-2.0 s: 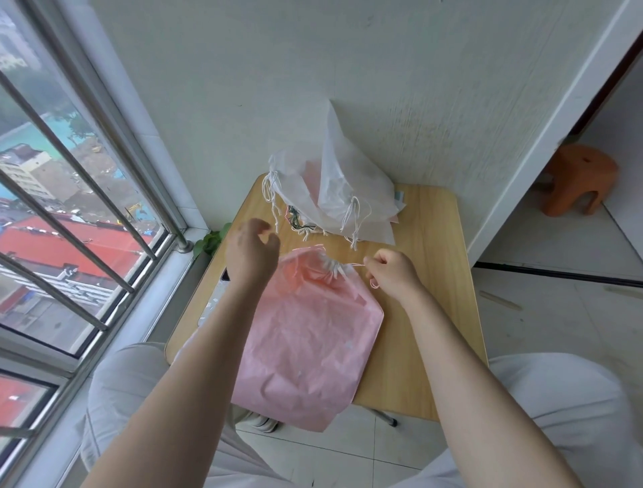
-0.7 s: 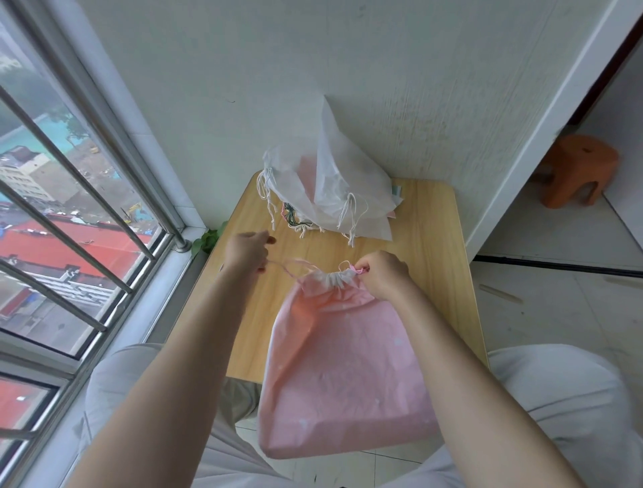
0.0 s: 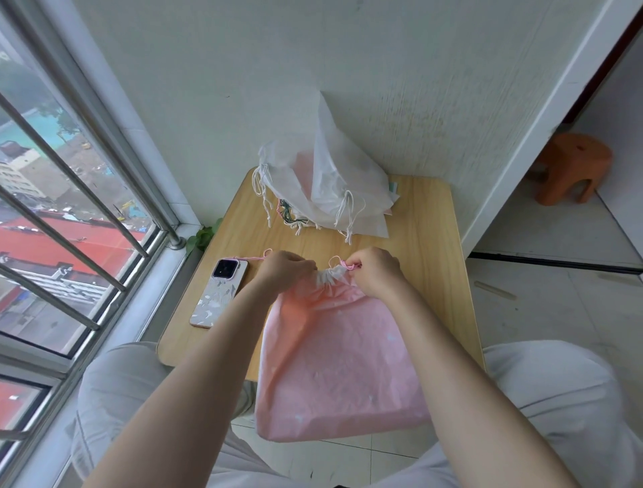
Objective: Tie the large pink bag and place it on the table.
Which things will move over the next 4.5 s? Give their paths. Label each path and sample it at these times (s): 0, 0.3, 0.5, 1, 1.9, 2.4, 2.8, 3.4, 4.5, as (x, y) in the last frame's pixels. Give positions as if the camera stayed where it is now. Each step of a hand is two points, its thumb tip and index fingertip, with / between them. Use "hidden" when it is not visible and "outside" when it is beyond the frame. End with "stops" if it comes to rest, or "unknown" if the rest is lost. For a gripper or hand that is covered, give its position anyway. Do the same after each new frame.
large pink drawstring bag: (340, 354) (333, 357) (330, 354) (332, 353) (329, 354) (327, 353) (325, 357) (324, 357) (325, 350)
left hand: (314, 261)/(310, 272) (324, 247)/(327, 253) (319, 253)/(323, 263) (320, 248)/(326, 256) (343, 260)/(353, 268) (331, 254)/(334, 262) (334, 263)/(334, 263) (323, 264)/(324, 262) (290, 243)/(290, 253)
right hand: (354, 266)/(344, 271) (338, 273)/(338, 276) (346, 262)/(357, 274) (352, 254)/(361, 272) (335, 221)/(330, 231) (333, 269)/(339, 282) (338, 295)/(342, 299) (330, 266)/(330, 272) (346, 264)/(360, 276)

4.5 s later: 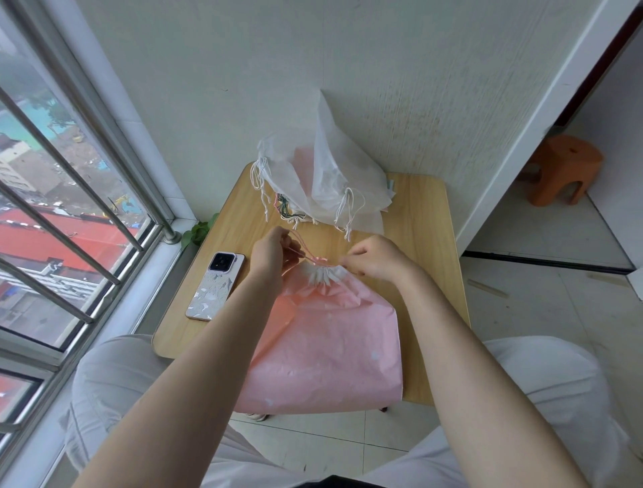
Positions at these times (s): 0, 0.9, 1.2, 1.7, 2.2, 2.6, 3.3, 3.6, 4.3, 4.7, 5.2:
left hand: (288, 237)/(287, 246) (267, 239)/(244, 217) (313, 268)/(321, 266) (318, 245)/(298, 261) (323, 249)/(323, 258) (322, 255)/(330, 265) (314, 254)/(320, 254) (322, 252)/(309, 251) (319, 267)/(315, 257) (328, 262)/(322, 261) (321, 251)/(320, 259)
right hand: (343, 258)/(356, 269) (341, 271)/(342, 270) (337, 264)/(335, 263) (340, 265)/(337, 266) (327, 258)/(346, 266) (321, 210)/(320, 181) (328, 260)/(336, 251) (326, 267)/(330, 256) (331, 256)/(328, 258) (330, 258)/(331, 265) (330, 262)/(328, 258)

